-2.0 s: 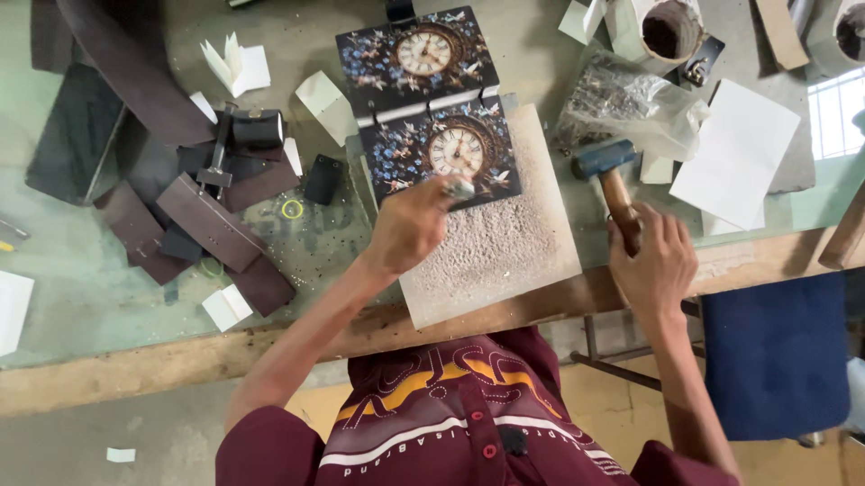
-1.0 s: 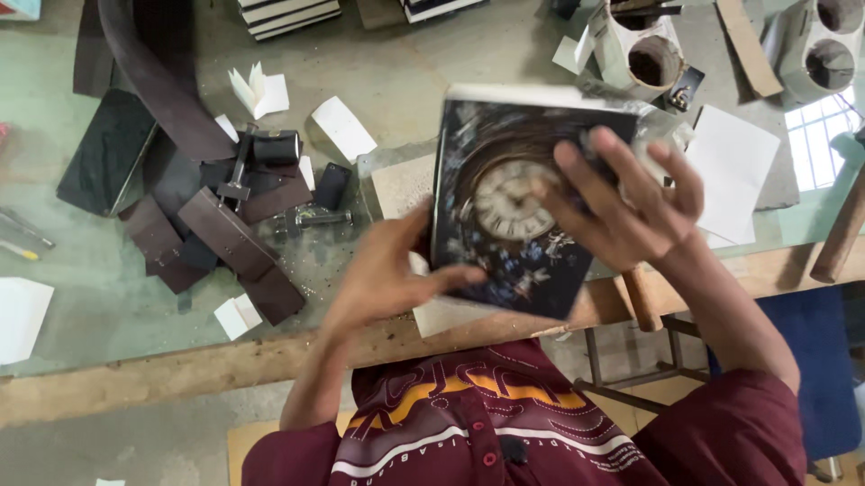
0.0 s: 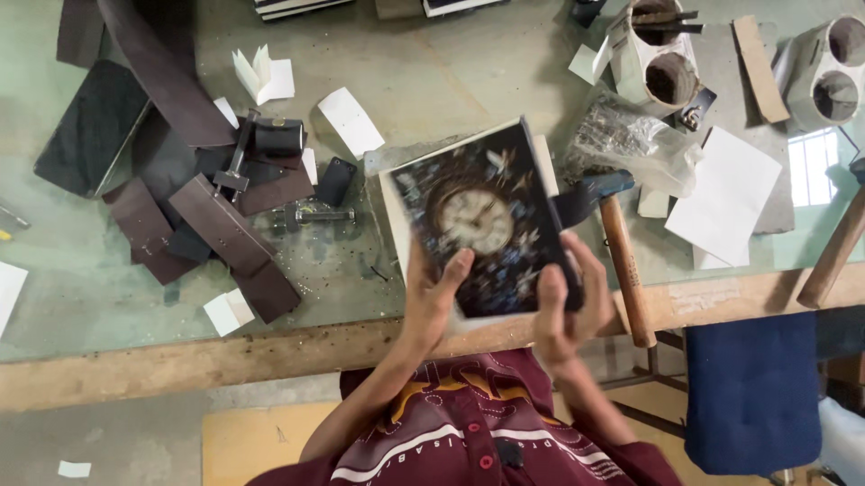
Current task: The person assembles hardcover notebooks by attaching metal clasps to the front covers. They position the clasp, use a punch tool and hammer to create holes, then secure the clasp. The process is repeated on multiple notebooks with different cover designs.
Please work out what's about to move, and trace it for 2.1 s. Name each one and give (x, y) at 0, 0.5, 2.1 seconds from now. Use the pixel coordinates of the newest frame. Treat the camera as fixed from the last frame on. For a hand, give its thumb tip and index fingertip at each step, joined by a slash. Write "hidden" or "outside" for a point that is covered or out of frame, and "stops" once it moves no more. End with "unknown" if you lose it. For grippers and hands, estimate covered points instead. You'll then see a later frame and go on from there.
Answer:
clock-cover notebook: (480, 223) (466, 224) outside
left hand: (459, 258)/(425, 204) (453, 248)/(437, 218) outside
right hand: (547, 261)/(570, 232) (522, 266)/(545, 233) (529, 275)/(529, 256)

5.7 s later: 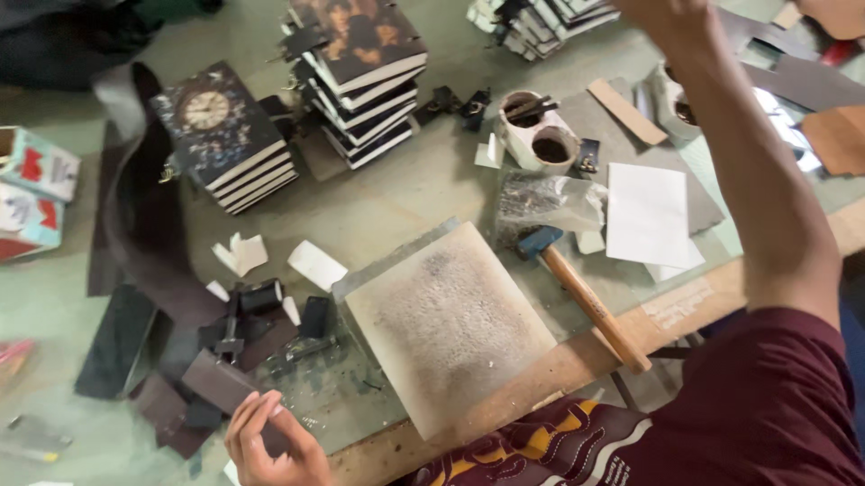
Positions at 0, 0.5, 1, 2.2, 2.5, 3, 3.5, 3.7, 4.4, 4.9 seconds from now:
group-portrait notebook: hidden (433, 316) (420, 312) (412, 347) (399, 341) (475, 353) (474, 362) (466, 357) (441, 358) (445, 360)
left hand: (269, 399)/(271, 392) (411, 334)/(365, 290) (351, 317)/(325, 288) (391, 352)/(374, 331) (389, 356)/(376, 328) (448, 369)/(419, 350) (455, 383)/(416, 353) (437, 385)/(393, 352) (402, 375)/(388, 350) (404, 377)/(393, 348)

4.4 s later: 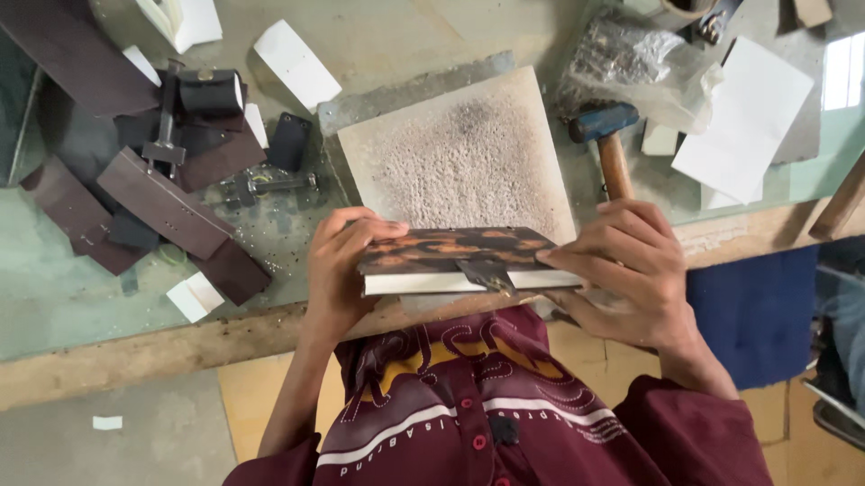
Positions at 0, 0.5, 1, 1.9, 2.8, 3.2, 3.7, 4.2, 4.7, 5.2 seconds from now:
group-portrait notebook: (466, 261) (469, 263) (515, 277) (503, 300) (480, 287) (476, 278) (447, 253) (447, 235) stops
left hand: (409, 261)/(401, 231) (409, 261)/(407, 230) (463, 300)/(445, 277) (477, 337)/(437, 293) (422, 283)/(413, 261) (427, 280)/(424, 249) (393, 253)/(379, 223) (426, 192)/(407, 162) (477, 257)/(477, 228) (480, 257)/(481, 227)
right hand: (551, 280)/(548, 251) (546, 282)/(545, 254) (511, 266)/(517, 239) (504, 289)/(500, 246) (570, 298)/(577, 276) (562, 308)/(563, 275) (525, 308)/(552, 269) (501, 287)/(531, 291) (503, 274)/(548, 236) (507, 273)/(538, 238)

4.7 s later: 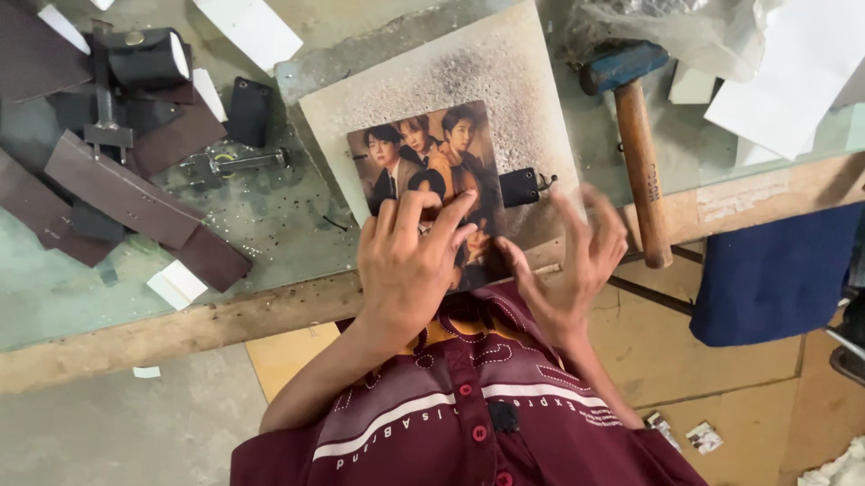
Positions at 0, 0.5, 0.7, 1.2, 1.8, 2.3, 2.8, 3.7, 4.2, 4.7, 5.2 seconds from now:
group-portrait notebook: (430, 200) (435, 200) (432, 203) (430, 204) (435, 202) (429, 206) (428, 207) (435, 209) (432, 221) stops
thin pen refill: hidden hidden hidden hidden hidden hidden hidden (655, 212) (541, 211) (522, 214) (512, 217)
left hand: (470, 227)/(468, 195) (473, 227)/(473, 193) (470, 230)/(484, 187) (475, 230)/(463, 223) (476, 229)/(467, 211) (473, 234)/(466, 233) (470, 230)/(462, 232) (475, 234)/(464, 238) (463, 250)/(460, 246) stops
right hand: (501, 239)/(553, 198) (506, 240)/(541, 202) (503, 245)/(508, 216) (500, 250)/(505, 245) (495, 260)/(500, 211) (483, 273)/(493, 214) (573, 245)/(594, 214) (647, 233)/(685, 216) (510, 215)/(519, 209) (503, 222)/(514, 216) (495, 222)/(507, 220)

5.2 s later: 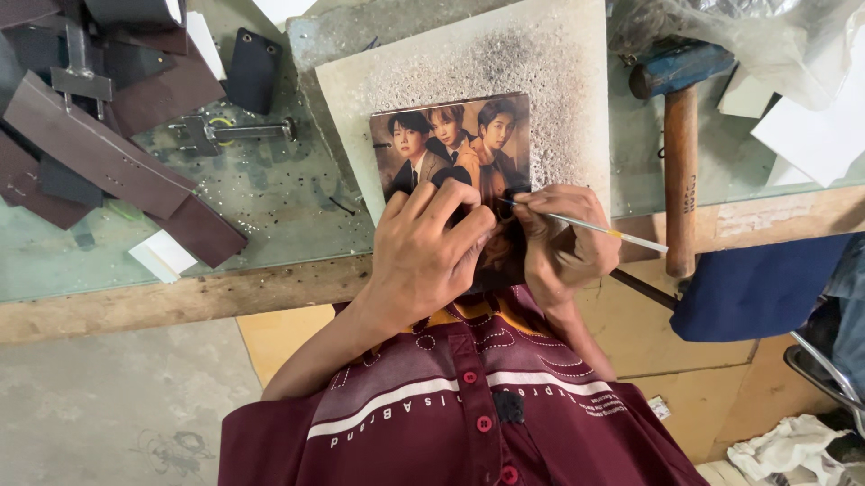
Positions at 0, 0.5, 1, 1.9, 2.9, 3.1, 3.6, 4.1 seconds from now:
group-portrait notebook: (453, 194) (453, 195) (454, 195) (454, 190) (196, 73) outside outside outside
metal punch tool: (247, 132) (247, 132) (247, 132) (247, 132) hidden hidden hidden (252, 88)
thin pen refill: (584, 224) (582, 226) (581, 228) (641, 134) (678, 162) stops
left hand: (484, 233)/(482, 229) (483, 234)/(482, 228) (482, 235)/(483, 228) (492, 225)/(488, 220) (314, 202)/(308, 171) (388, 68)/(462, 22) (275, 96)/(284, 19) (238, 110)/(232, 79)
right hand: (520, 198)/(537, 200) (518, 197)/(536, 200) (516, 195)/(535, 198) (628, 185)/(643, 160) (657, 178)/(672, 167) (633, 168)/(684, 133) (547, 144)/(572, 96) (560, 134)/(563, 99)

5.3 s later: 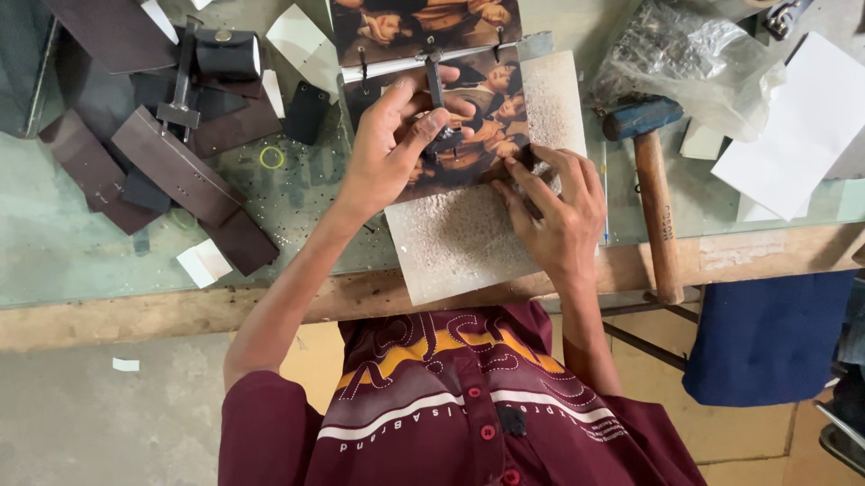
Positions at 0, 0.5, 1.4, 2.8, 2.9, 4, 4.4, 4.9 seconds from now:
blue-headed hammer with wooden handle: (655, 192) (655, 192) (655, 192) (660, 223) (659, 234) (630, 232) (676, 200) (700, 211)
metal punch tool: (438, 97) (448, 108) (445, 107) (457, 117) (461, 122) (482, 133) (482, 180) (311, 115)
left hand: (446, 112)/(455, 75) (457, 124)/(463, 96) (457, 125)/(457, 100) (457, 142)/(459, 134) (460, 144)/(464, 135) (477, 150)/(483, 125) (461, 158)/(479, 150) (326, 129)/(315, 117)
right hand: (507, 187)/(512, 160) (504, 185)/(510, 159) (505, 184)/(512, 159) (650, 229)/(637, 217) (647, 240)/(629, 224) (620, 239)/(625, 238) (658, 213)/(689, 199) (550, 190)/(583, 140)

